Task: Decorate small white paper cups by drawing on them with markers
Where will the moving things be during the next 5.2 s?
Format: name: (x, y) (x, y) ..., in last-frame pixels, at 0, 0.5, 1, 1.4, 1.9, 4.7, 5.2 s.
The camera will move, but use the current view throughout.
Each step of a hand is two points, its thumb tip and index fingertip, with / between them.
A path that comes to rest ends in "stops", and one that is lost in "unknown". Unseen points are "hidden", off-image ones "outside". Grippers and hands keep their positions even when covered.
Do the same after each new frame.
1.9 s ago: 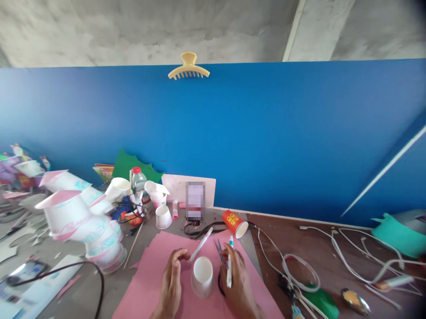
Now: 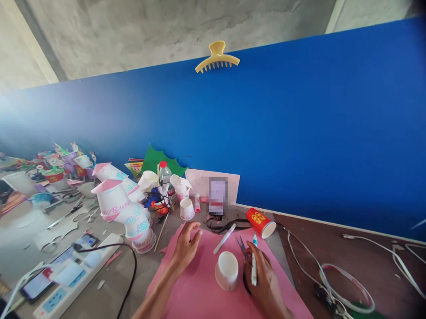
small white paper cup: (226, 270) (226, 270) (221, 265) (213, 268) (209, 266) stops
white marker with teal band: (254, 261) (254, 260) (257, 259) (256, 260) (256, 260) (276, 277) (297, 263)
white marker with pink band: (224, 238) (224, 238) (224, 238) (224, 238) (224, 238) (243, 292) (184, 269)
left hand: (200, 230)/(199, 225) (231, 301)/(221, 242) (224, 277)/(217, 244) (209, 246)/(217, 244) (224, 232)/(221, 235) (252, 305)/(242, 313) (187, 258)/(198, 269)
right hand: (250, 259)/(246, 243) (250, 259)/(247, 243) (251, 258)/(249, 243) (252, 258)/(248, 244) (250, 256)/(248, 243) (250, 265)/(247, 267) (275, 251)/(272, 246)

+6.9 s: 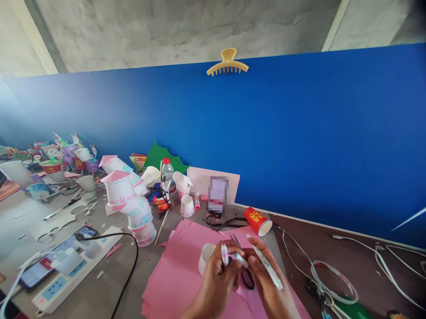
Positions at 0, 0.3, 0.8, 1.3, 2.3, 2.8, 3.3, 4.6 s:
white marker with teal band: (266, 265) (278, 254) (272, 257) (264, 258) (262, 261) (262, 262) (260, 258) (270, 236)
white marker with pink band: (225, 255) (226, 254) (228, 261) (233, 266) (234, 270) (234, 272) (235, 270) (244, 280)
left hand: (243, 255)/(245, 254) (243, 261)/(243, 265) (248, 269)/(245, 273) (251, 269)/(251, 284) (248, 271)/(247, 294) (250, 276)/(247, 295) (249, 279)/(245, 297) (261, 300)/(255, 282)
right hand: (252, 253)/(251, 241) (271, 247)/(259, 247) (266, 251)/(260, 267) (260, 252)/(252, 272) (260, 260)/(251, 276) (262, 267)/(252, 282) (260, 257)/(253, 278) (255, 240)/(262, 235)

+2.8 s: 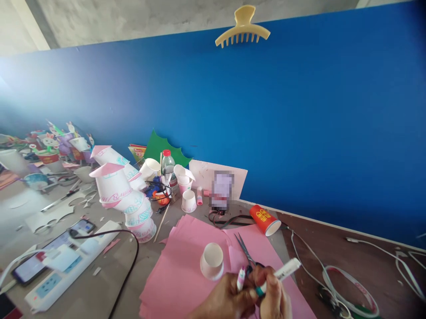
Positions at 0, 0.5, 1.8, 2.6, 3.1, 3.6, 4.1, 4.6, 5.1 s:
small white paper cup: (212, 261) (212, 261) (212, 261) (212, 261) (211, 260) (232, 254) (235, 254) (227, 245) (227, 248)
white marker with teal band: (277, 277) (278, 274) (285, 245) (216, 244) stops
white marker with pink band: (240, 280) (242, 278) (251, 287) (253, 285) (255, 285) (258, 275) (262, 272) (272, 295) (271, 294)
red paper cup: (265, 221) (265, 221) (266, 217) (268, 211) stops
left hand: (261, 289)/(254, 306) (260, 292)/(253, 308) (270, 313)/(262, 290) (267, 309)/(269, 303) (206, 281)/(206, 243) (235, 255)/(237, 241) (231, 252)/(242, 249) (224, 244)/(235, 243) (225, 249)/(235, 242)
right hand: (272, 275)/(259, 289) (270, 265)/(261, 285) (263, 243)/(270, 237) (253, 267)/(244, 257) (243, 268)/(239, 257) (243, 265)/(246, 246) (247, 261)/(246, 244) (269, 286)/(251, 264) (258, 277)/(247, 269)

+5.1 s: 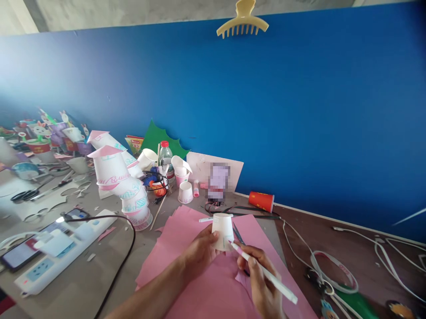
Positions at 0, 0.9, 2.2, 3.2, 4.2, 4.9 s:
right hand: (251, 256)/(240, 251) (246, 255)/(237, 249) (251, 251)/(240, 248) (253, 249)/(242, 248) (255, 249)/(243, 248) (258, 251)/(245, 248)

